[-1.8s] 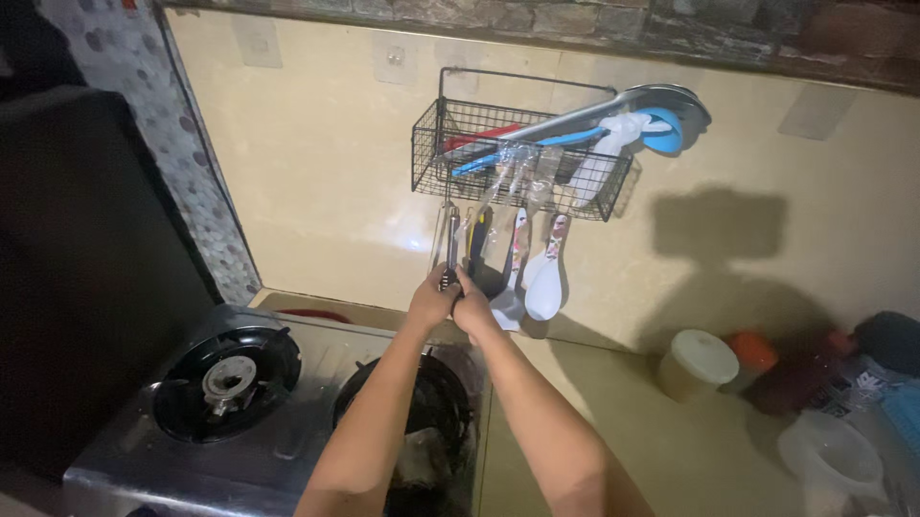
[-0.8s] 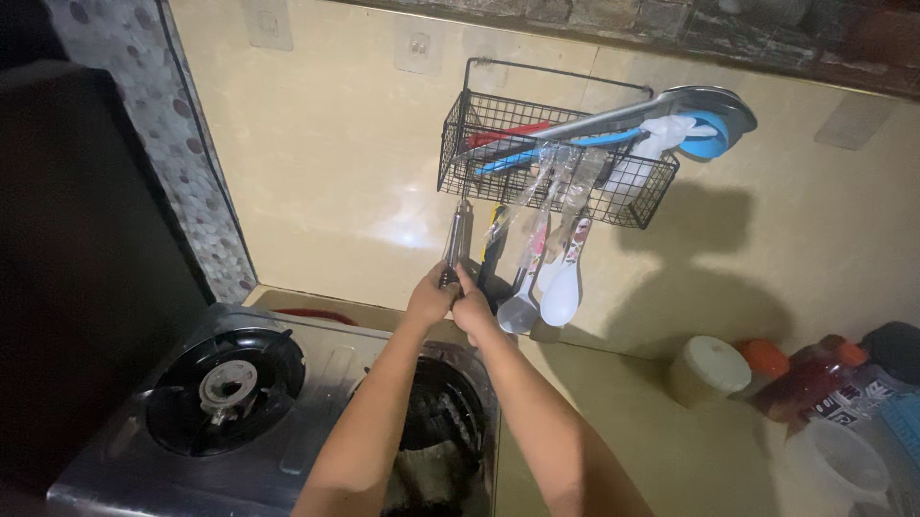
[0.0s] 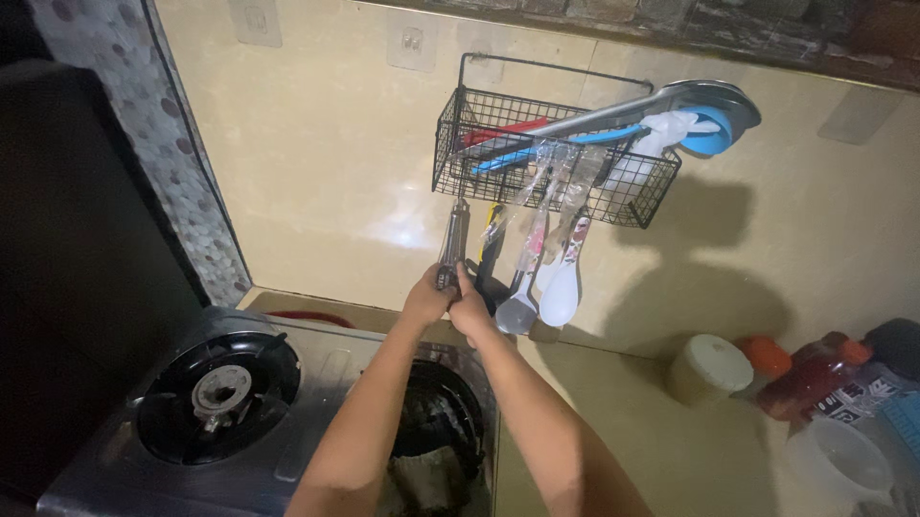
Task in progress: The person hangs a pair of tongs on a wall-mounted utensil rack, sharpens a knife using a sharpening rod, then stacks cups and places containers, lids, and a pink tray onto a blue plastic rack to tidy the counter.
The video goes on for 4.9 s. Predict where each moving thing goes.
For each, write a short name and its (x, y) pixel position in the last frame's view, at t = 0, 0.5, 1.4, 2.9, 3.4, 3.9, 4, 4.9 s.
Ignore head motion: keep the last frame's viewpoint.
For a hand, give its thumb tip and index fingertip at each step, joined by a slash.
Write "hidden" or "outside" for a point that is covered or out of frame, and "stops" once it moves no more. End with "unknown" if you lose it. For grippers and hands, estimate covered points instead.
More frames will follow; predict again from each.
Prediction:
left hand: (458, 285)/(443, 257) (461, 284)/(440, 254) (463, 281)/(433, 249) (721, 448)/(692, 394) outside/(826, 480) outside outside outside
right hand: (447, 297)/(461, 260) (449, 295)/(464, 258) (451, 296)/(473, 251) (720, 453)/(719, 424) outside/(868, 494) outside outside outside

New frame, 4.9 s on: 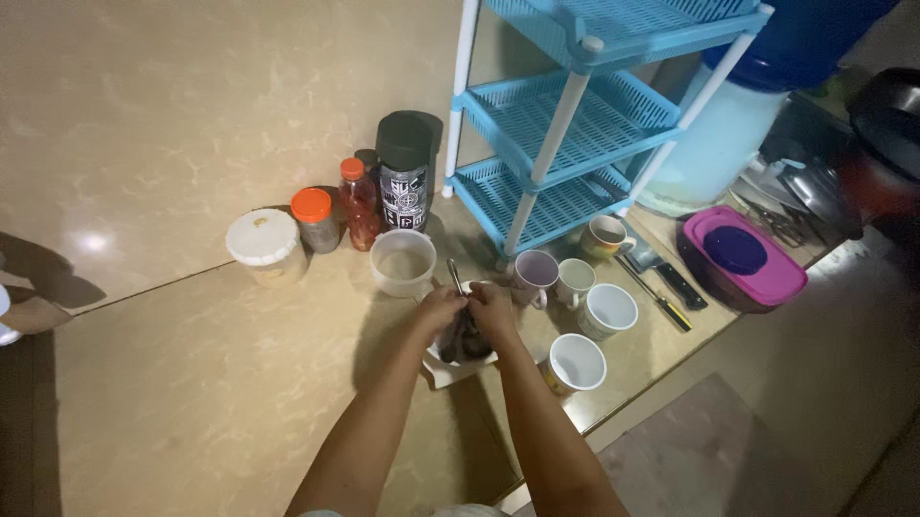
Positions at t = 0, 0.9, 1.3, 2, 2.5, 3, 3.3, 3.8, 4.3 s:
large metal serving spoon: (464, 309) (456, 286) (383, 292) (119, 359) outside outside outside outside outside
left hand: (475, 292)/(476, 288) (461, 270)/(462, 253) (378, 282)/(380, 258) (98, 358)/(93, 327) outside outside outside outside outside
right hand: (465, 294)/(468, 277) (458, 275)/(453, 258) (392, 286)/(380, 260) (140, 357)/(100, 325) outside outside outside outside outside

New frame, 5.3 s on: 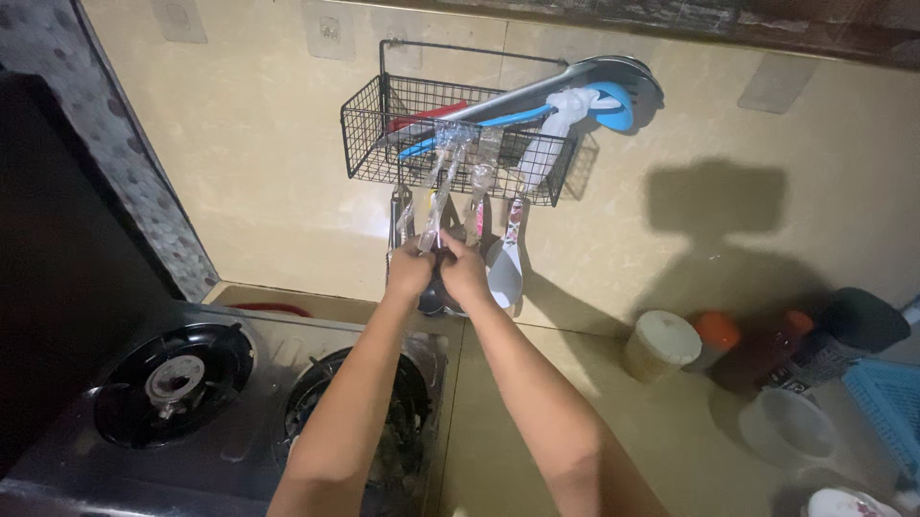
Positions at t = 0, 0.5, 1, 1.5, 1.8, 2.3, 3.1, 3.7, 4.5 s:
large metal serving spoon: (436, 261) (436, 266) (434, 265) (434, 265) (436, 265) (474, 257) (476, 252) (484, 250) (515, 260)
left hand: (433, 253)/(437, 233) (432, 250)/(430, 236) (434, 243)/(432, 226) (434, 239)/(432, 229) (431, 242)/(432, 227) (469, 249)/(467, 231) (470, 254)/(467, 235) (480, 251)/(478, 238) (512, 265)/(510, 246)
right hand: (445, 256)/(441, 230) (439, 261)/(436, 232) (439, 253)/(434, 222) (437, 251)/(431, 226) (441, 252)/(437, 225) (477, 259)/(477, 230) (480, 260)/(477, 232) (488, 255)/(485, 227) (528, 279)/(524, 253)

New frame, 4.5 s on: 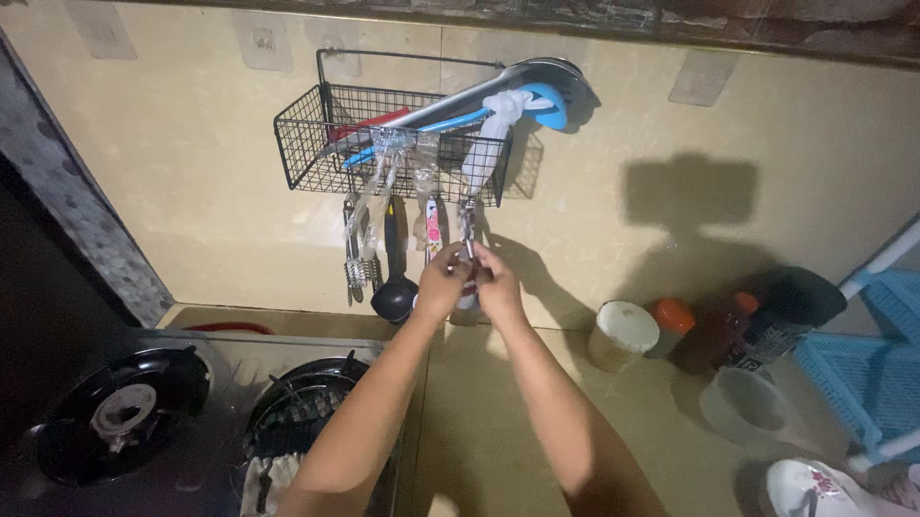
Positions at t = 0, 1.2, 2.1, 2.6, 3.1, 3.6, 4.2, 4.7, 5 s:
large metal serving spoon: (469, 261) (479, 82) (455, 118) (487, 124) (504, 145) hidden hidden hidden hidden
left hand: (465, 266)/(463, 247) (382, 419)/(396, 389) (378, 430)/(395, 407) (391, 436)/(409, 410) (512, 438)/(505, 384) outside/(670, 495) outside outside outside
right hand: (484, 279)/(479, 254) (510, 90)/(503, 52) (477, 137)/(466, 107) (491, 94)/(488, 68) (597, 442)/(605, 402) outside outside outside outside

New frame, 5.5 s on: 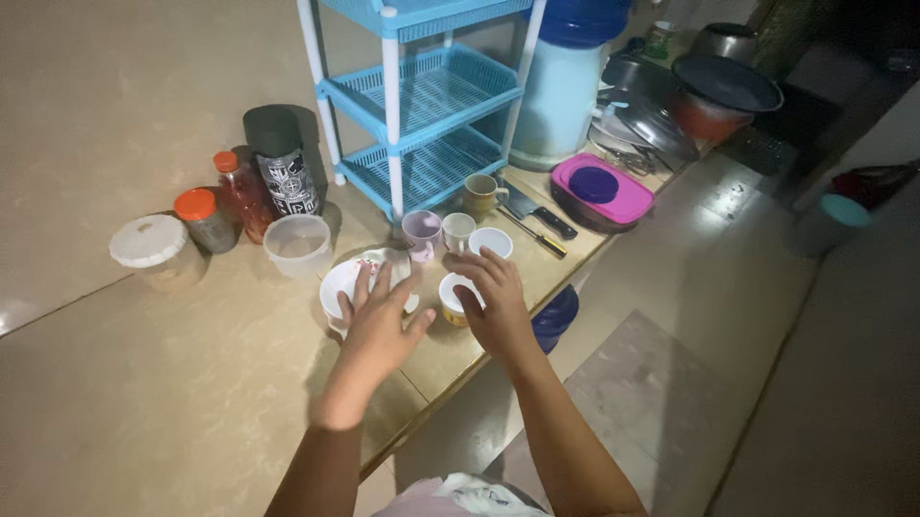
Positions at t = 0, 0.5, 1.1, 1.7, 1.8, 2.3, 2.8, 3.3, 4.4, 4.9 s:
sharpening rod with yellow-black handle: (535, 236) (535, 236) (535, 236) (535, 236) (535, 236) (535, 236) (535, 236) (532, 223) (525, 156) (493, 141)
left hand: (432, 317)/(417, 270) (457, 266)/(430, 221) (560, 222)/(533, 190) (560, 201)/(535, 172) (556, 200)/(533, 171) (554, 191)/(522, 160) (568, 189)/(539, 166) (546, 218)/(522, 214) (544, 166)/(533, 156) (517, 180)/(500, 159)
right hand: (457, 290)/(456, 267) (470, 249)/(471, 220) (576, 214)/(571, 190) (578, 197)/(571, 174) (577, 190)/(572, 168) (570, 170)/(565, 154) (567, 183)/(553, 168) (542, 222)/(532, 216) (537, 177)/(529, 169) (506, 155)/(496, 149)

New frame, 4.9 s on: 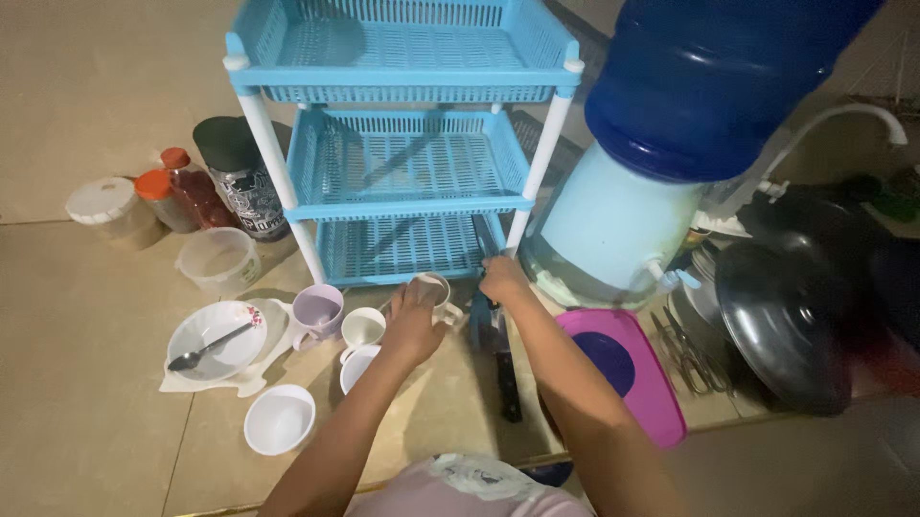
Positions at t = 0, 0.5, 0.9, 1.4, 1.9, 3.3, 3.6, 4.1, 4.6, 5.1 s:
sharpening rod with yellow-black handle: (484, 251) (480, 235) (478, 231) (477, 232) (474, 231) (479, 251) stops
cream mug with yellow-orange print: (430, 296) (432, 297) (434, 298) (434, 298) (438, 299) (397, 306) stops
left hand: (443, 326)/(437, 289) (439, 312)/(433, 280) (436, 309)/(432, 278) (437, 309)/(431, 279) (452, 315)/(444, 266) (452, 328)/(460, 293) (480, 377)/(479, 350) (507, 394)/(514, 383) (514, 401)/(516, 394) (525, 400)/(528, 388)
right hand: (486, 277)/(483, 263) (480, 255)/(478, 250) (480, 252)/(481, 248) (478, 253)/(477, 250) (476, 252)/(476, 248) (493, 292)/(500, 283) (497, 334)/(502, 322) (505, 374)/(513, 359) (509, 382)/(514, 373) (516, 370)/(513, 354)

